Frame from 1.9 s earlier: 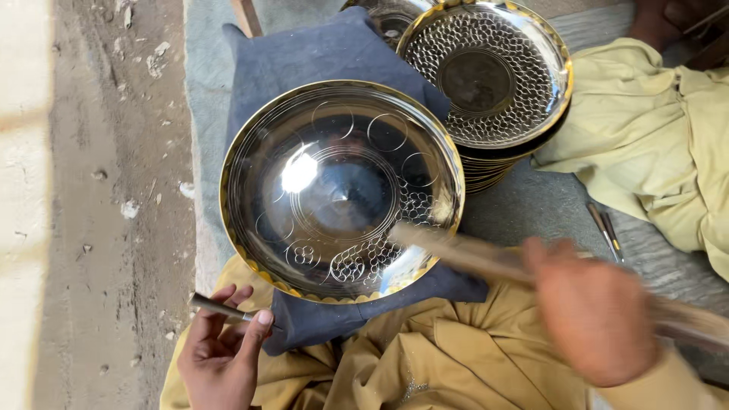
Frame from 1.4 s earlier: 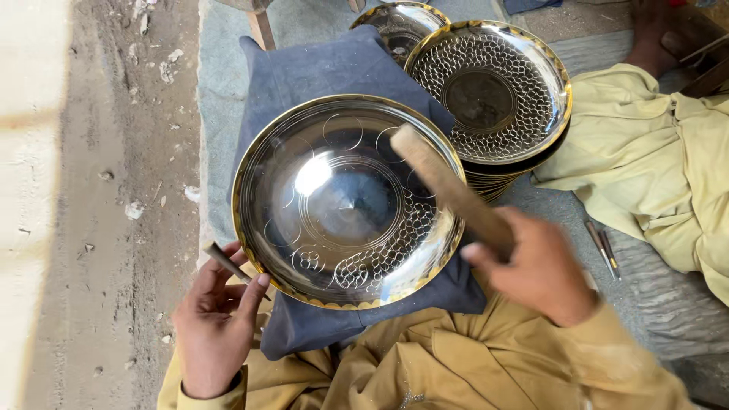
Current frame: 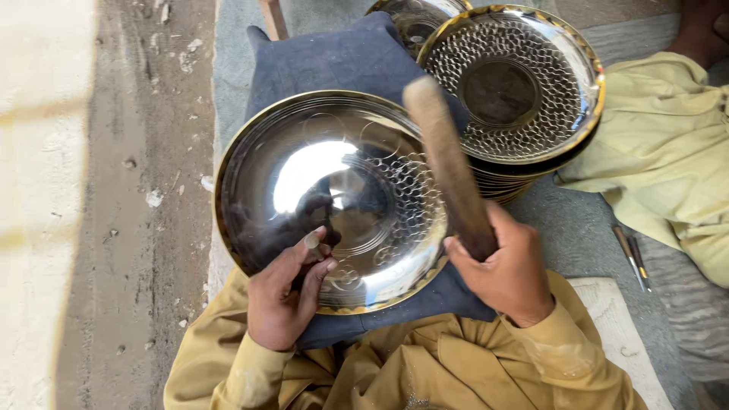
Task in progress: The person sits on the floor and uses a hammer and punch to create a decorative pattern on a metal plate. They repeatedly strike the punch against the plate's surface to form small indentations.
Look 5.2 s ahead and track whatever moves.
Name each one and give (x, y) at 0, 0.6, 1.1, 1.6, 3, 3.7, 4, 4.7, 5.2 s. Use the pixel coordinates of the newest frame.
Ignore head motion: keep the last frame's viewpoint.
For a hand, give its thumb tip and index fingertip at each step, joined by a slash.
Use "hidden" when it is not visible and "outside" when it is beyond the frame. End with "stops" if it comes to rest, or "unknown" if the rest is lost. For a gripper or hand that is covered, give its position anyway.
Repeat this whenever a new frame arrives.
wooden mallet stick: (453, 182) (512, 234) (521, 257) (521, 237) (485, 275) (494, 265) (482, 237) (454, 195) (488, 270)
small metal punch: (317, 249) (418, 219) (439, 236) (417, 225) (438, 247) (427, 232) (397, 223) (377, 227) (417, 236)
left hand: (331, 261)/(320, 222) (403, 240)/(426, 203) (400, 243)/(441, 225) (394, 246)/(419, 212) (412, 257)/(444, 239) (403, 250)/(428, 224) (389, 241)/(399, 206) (384, 244)/(385, 214) (402, 253)/(424, 224)
right hand: (446, 239)/(458, 213) (520, 277)/(544, 239) (499, 299)/(521, 272) (516, 293)/(532, 263) (490, 327)/(513, 290) (509, 314)/(523, 278) (525, 276)/(525, 228) (523, 217)/(501, 174) (517, 324)/(524, 278)

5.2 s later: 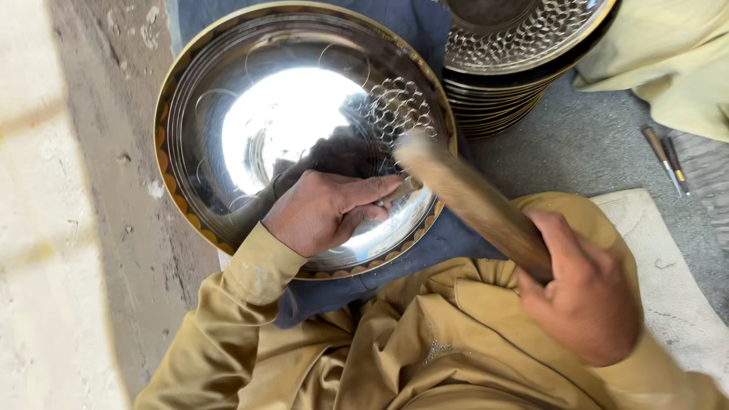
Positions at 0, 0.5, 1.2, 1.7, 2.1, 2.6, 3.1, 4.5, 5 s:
wooden mallet stick: (484, 214) (473, 202) (471, 138) (455, 142) (487, 210) (468, 242) (475, 189) (475, 172) (505, 224)
small metal punch: (395, 194) (394, 194) (320, 220) (348, 191) (385, 199) (423, 233) (386, 199) (364, 196) (399, 212)
left hand: (383, 215)/(400, 179) (377, 216)/(390, 182) (344, 219)/(319, 208) (365, 214)/(343, 170) (380, 219)/(386, 179) (379, 228)/(423, 224) (381, 222)/(389, 187) (371, 219)/(366, 183) (380, 228)/(405, 197)
right hand: (525, 267)/(526, 217) (509, 252)/(513, 204) (378, 174)/(369, 140) (522, 151)/(492, 110) (538, 257)/(533, 193) (476, 278)/(497, 249) (507, 250)/(509, 204) (537, 203)/(510, 138) (504, 269)/(526, 230)

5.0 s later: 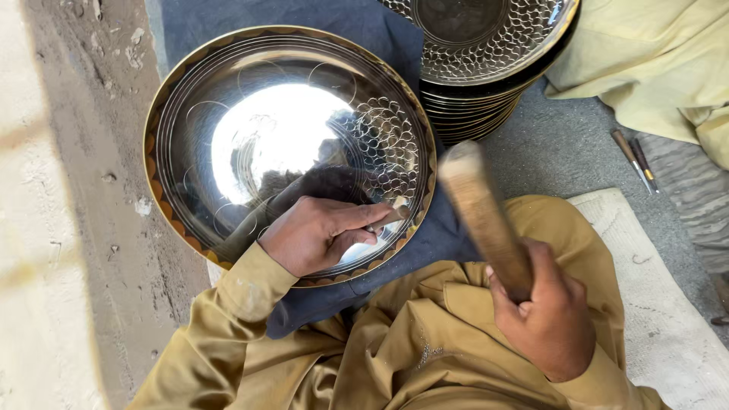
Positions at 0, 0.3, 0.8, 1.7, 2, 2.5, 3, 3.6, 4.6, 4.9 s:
wooden mallet stick: (490, 228) (483, 250) (455, 231) (423, 152) (462, 171) (475, 205) (439, 284) (470, 201) (349, 142) (389, 138)
small metal punch: (387, 219) (408, 243) (384, 220) (333, 211) (342, 208) (381, 216) (378, 262) (382, 225) (302, 241) (316, 211)
left hand: (369, 235)/(393, 203) (364, 244)/(409, 232) (368, 238)/(391, 205) (351, 234)/(339, 207) (359, 232)/(347, 197) (378, 242)/(389, 204) (370, 264)/(404, 258) (369, 249)/(382, 214) (333, 244)/(310, 247) (344, 233)/(328, 203)
right hand: (491, 272)/(510, 233) (463, 279)/(482, 256) (491, 261)/(501, 222) (460, 173)/(421, 126) (508, 183)/(478, 142) (497, 267)/(501, 223) (464, 286)/(477, 259) (474, 259)/(484, 231) (336, 172)/(331, 157) (451, 164)/(417, 112)

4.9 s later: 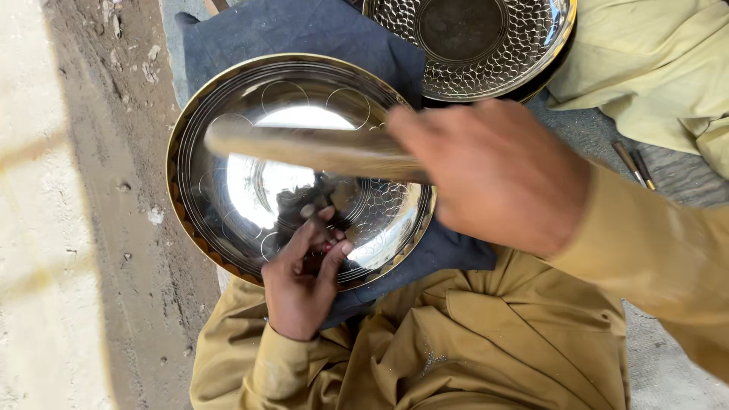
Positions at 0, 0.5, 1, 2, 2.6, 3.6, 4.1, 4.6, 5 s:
wooden mallet stick: (387, 154) (463, 202) (466, 249) (480, 156) (436, 172) (469, 233) (462, 174) (440, 189) (479, 237)
small metal punch: (319, 224) (371, 225) (388, 252) (368, 193) (352, 193) (394, 215) (376, 199) (352, 203) (389, 219)
left hand: (347, 245)/(331, 216) (369, 258)/(368, 211) (368, 265)/(397, 238) (368, 220)/(365, 178) (355, 214)/(347, 173) (375, 229)/(406, 212) (357, 220)/(371, 187) (354, 221)/(352, 182) (368, 236)/(392, 211)
right hand: (447, 177)/(413, 129) (491, 245)/(494, 205) (469, 280)/(481, 255) (504, 201)/(525, 152) (502, 203)/(475, 154) (459, 268)/(482, 248) (491, 223)/(497, 181) (507, 220)/(488, 186) (470, 273)/(489, 258)

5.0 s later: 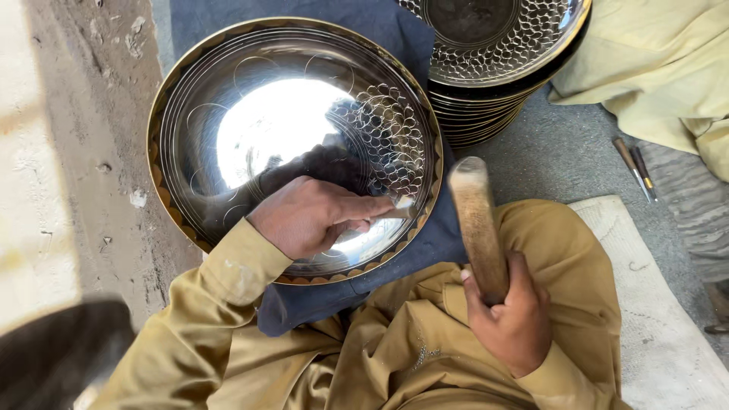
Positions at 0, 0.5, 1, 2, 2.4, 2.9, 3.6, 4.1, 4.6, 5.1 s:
wooden mallet stick: (481, 237) (494, 190) (426, 164) (469, 233) (489, 220) (437, 200) (441, 210) (460, 227) (419, 168) (410, 162)
small metal punch: (391, 213) (378, 187) (331, 186) (394, 208) (369, 189) (347, 196) (355, 200) (349, 195) (325, 194) (307, 202)
left hand: (367, 229)/(395, 204) (367, 211)/(382, 172) (341, 203)/(335, 174) (359, 223)/(389, 199) (358, 214)/(375, 170) (341, 214)/(343, 180) (334, 217)/(356, 182) (343, 222)/(354, 177) (330, 217)/(326, 183) (325, 212)/(308, 205)
right hand: (468, 273)/(489, 259) (488, 245)/(513, 222) (492, 207)/(483, 164) (465, 267)/(485, 250) (469, 261)/(497, 250) (488, 242)/(490, 207) (480, 262)/(489, 226) (455, 273)/(476, 255) (465, 216)/(462, 178) (438, 163)/(413, 136)

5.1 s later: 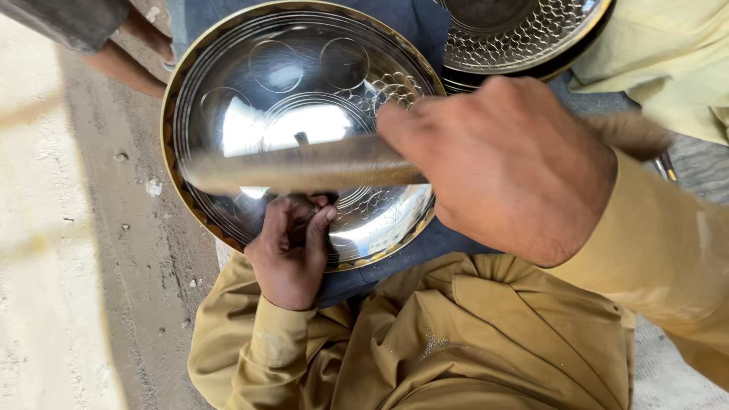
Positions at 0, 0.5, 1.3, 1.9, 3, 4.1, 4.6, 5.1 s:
wooden mallet stick: (410, 157) (434, 211) (458, 136) (337, 172) (448, 226) (357, 165) (357, 158) (422, 139)
small metal punch: (310, 199) (355, 194) (335, 194) (280, 221) (369, 217) (285, 215) (272, 241) (284, 227)
left hand: (329, 209)/(311, 202) (348, 213)/(356, 182) (332, 215)/(334, 176) (316, 218)/(291, 220) (345, 235)/(372, 204) (316, 223)/(299, 217) (309, 233)/(284, 236) (319, 229)/(300, 235)
right hand: (439, 157)/(413, 130) (483, 259)/(486, 220) (472, 204)/(487, 164) (383, 173)/(356, 140) (454, 278)/(476, 253) (406, 173)/(370, 139) (351, 170)/(331, 132) (389, 174)/(391, 170)

